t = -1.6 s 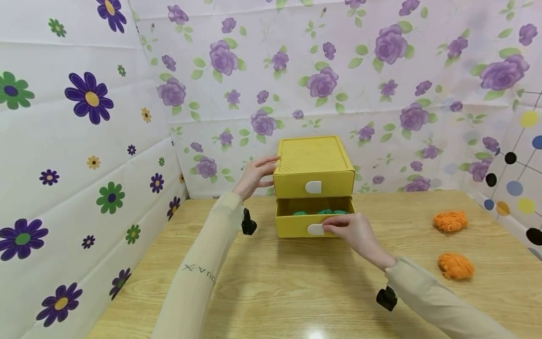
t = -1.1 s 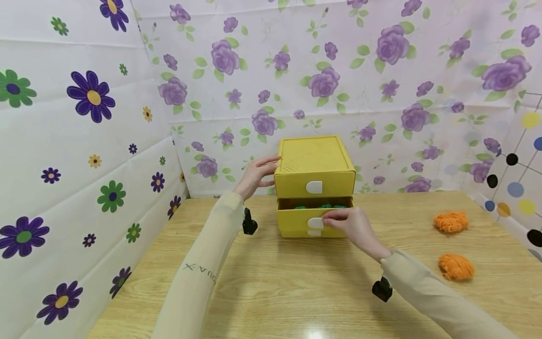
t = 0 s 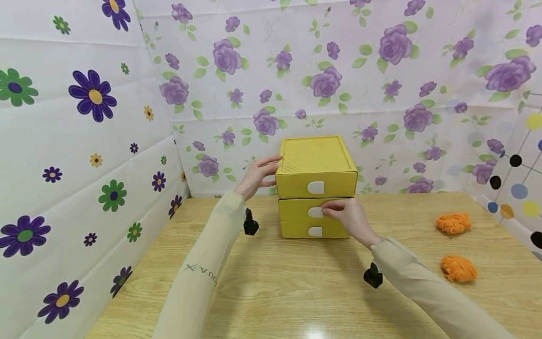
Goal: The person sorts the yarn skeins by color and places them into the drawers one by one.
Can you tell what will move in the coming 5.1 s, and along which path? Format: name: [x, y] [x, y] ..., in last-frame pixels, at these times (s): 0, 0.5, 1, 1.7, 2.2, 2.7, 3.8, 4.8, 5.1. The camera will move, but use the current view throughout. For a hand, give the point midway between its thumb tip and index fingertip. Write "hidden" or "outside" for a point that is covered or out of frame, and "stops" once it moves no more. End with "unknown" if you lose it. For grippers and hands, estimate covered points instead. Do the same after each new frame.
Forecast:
right hand: [317, 209] [317, 207] [319, 210] [320, 223] [319, 226] [318, 227] [317, 231] [319, 241] [319, 243]

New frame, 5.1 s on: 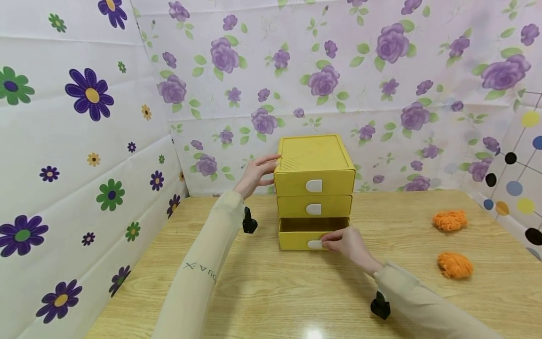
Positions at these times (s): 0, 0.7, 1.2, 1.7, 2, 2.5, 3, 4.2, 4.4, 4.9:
right hand: [318, 241] [319, 247] [319, 248] [322, 246] [327, 245] [347, 237] [371, 226] [430, 229] [436, 235] [446, 246]

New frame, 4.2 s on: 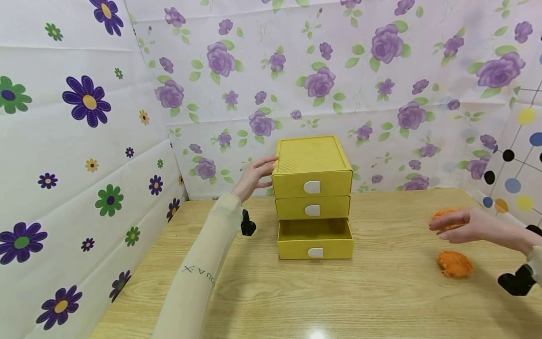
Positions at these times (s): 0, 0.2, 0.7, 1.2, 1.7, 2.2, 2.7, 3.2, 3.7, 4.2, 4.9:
orange yarn skein: [455, 264] [455, 264] [455, 264] [456, 264] [454, 263] [442, 252] [420, 238] [402, 228] [383, 224] [367, 223] [341, 223]
right hand: [428, 228] [435, 234] [445, 245] [447, 254] [445, 253] [434, 241] [416, 229] [398, 221] [381, 217] [364, 216] [338, 217]

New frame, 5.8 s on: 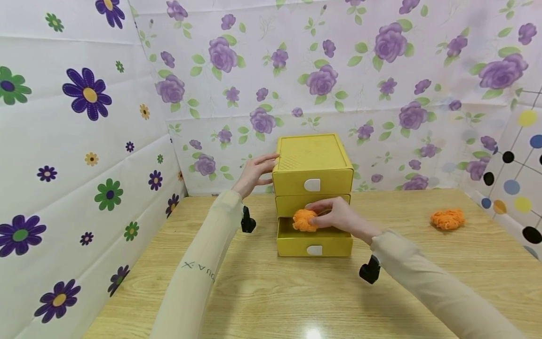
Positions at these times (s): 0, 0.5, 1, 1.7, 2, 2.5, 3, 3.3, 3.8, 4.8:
orange yarn skein: [306, 220] [298, 221] [294, 221] [296, 235] stops
right hand: [304, 214] [296, 216] [293, 215] [298, 217] [307, 219] [327, 219] [353, 212] [370, 206] [395, 199] [432, 199]

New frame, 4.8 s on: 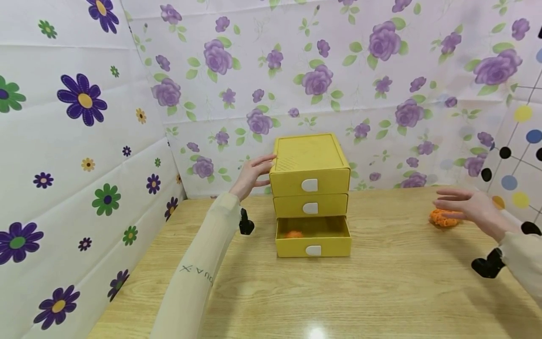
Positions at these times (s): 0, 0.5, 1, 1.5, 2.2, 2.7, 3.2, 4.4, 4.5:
orange yarn skein: [445, 218] [445, 218] [445, 218] [446, 215] [447, 214] [441, 213] [429, 209] [378, 209] [376, 210]
right hand: [429, 197] [437, 199] [440, 208] [435, 213] [438, 217] [435, 214] [428, 210] [384, 203] [382, 204]

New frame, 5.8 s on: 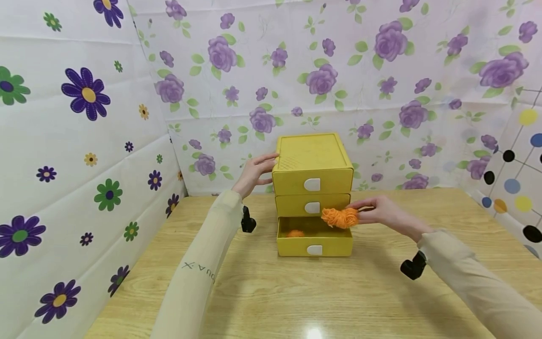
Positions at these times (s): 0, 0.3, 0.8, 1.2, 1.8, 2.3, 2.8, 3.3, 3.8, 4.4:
orange yarn skein: [340, 218] [334, 219] [331, 220] [328, 220] [328, 232] stops
right hand: [344, 212] [338, 214] [334, 215] [333, 215] [334, 215] [329, 222] [321, 235] [319, 241] [317, 246] [316, 245]

